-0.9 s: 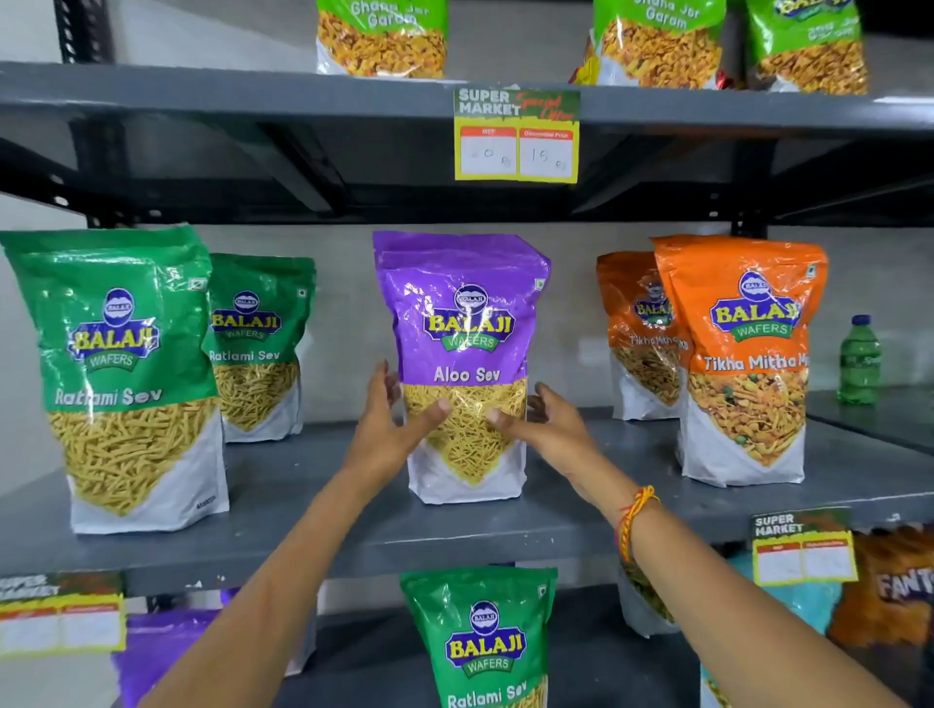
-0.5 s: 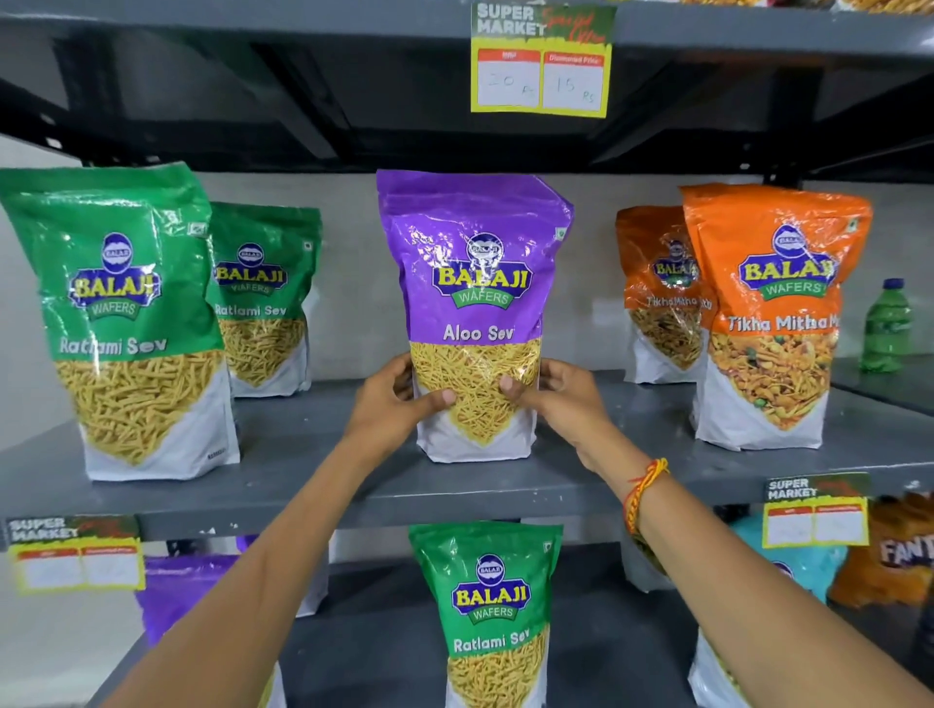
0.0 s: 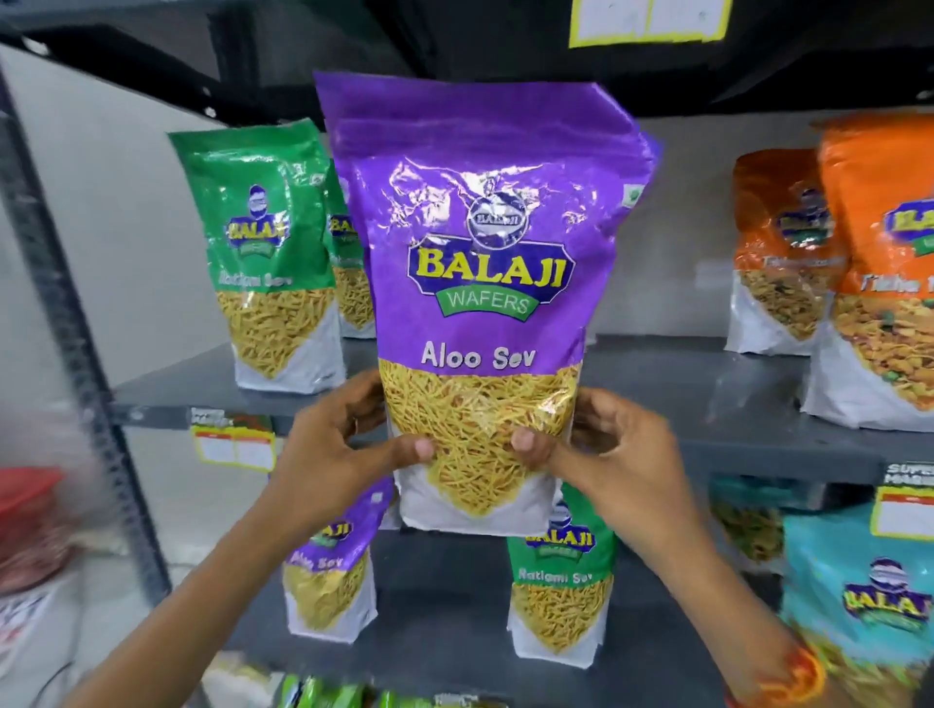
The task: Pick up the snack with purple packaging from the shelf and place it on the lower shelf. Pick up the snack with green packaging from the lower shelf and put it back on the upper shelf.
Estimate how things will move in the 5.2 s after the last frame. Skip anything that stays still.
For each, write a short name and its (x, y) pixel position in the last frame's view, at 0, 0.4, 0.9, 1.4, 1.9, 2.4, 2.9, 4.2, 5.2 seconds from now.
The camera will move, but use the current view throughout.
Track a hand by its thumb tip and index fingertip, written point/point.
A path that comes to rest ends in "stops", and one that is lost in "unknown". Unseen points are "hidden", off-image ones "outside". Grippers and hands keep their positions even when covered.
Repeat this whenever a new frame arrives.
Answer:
purple Balaji Aloo Sev snack bag: (479, 309) (393, 559) (431, 563) (416, 551) (424, 555) stops
green Balaji Ratlami Sev snack bag: (560, 569) (560, 569) (560, 569) (560, 569) (560, 569) (592, 582) (648, 493) (569, 265) (573, 264)
left hand: (442, 457)/(432, 384) outside/(339, 611) (408, 641)/(393, 577) (410, 622)/(379, 566) (534, 627)/(507, 579) (561, 661)/(550, 639) (625, 614)/(607, 580) (549, 370)/(536, 345) (551, 374)/(537, 344)
right hand: (518, 445)/(524, 408) (427, 703)/(433, 630) (448, 634)/(455, 609) (436, 607)/(456, 582) (586, 629)/(612, 616) (608, 656)/(617, 636) (698, 616)/(699, 566) (582, 370)/(598, 365) (596, 371)/(603, 359)

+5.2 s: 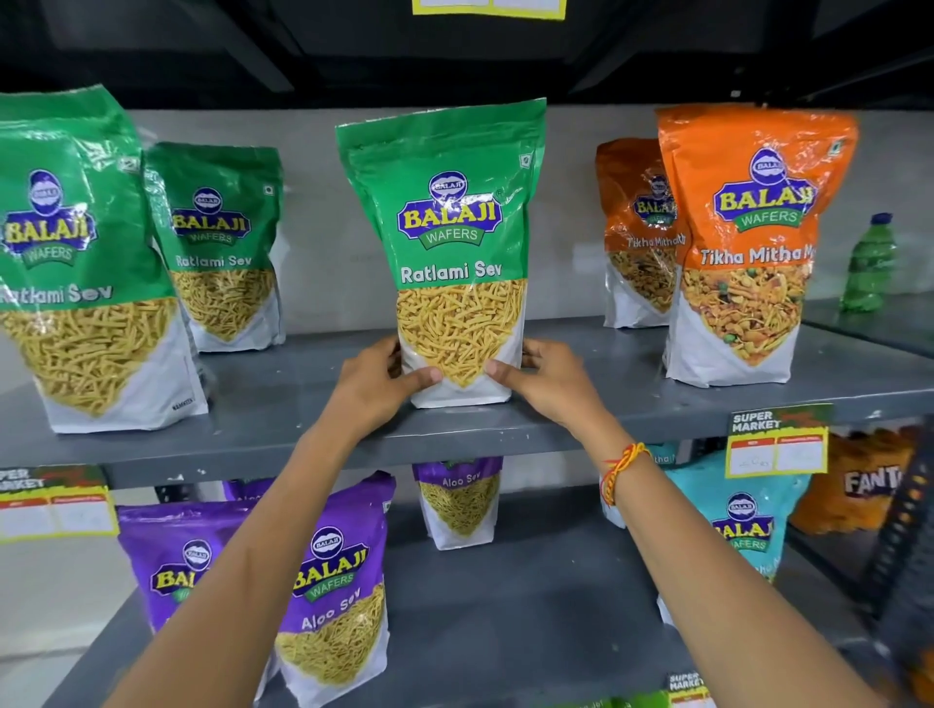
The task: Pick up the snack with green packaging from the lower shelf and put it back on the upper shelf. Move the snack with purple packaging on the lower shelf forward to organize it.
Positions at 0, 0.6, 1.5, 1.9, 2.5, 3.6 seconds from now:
purple Balaji Aloo Sev snack bag: (333, 591) (333, 591) (415, 568) (466, 558) stops
green Balaji Ratlami Sev snack bag: (452, 255) (461, 316) stops
left hand: (440, 372)/(424, 341) (334, 637)/(290, 679) (387, 658)/(367, 616) (445, 645)/(432, 614) (455, 633)/(434, 606) (458, 637)/(442, 605)
right hand: (485, 363)/(491, 350) (378, 573)/(385, 584) (435, 635)/(437, 590) (482, 629)/(488, 589) (486, 617)/(494, 590) (489, 622)/(501, 597)

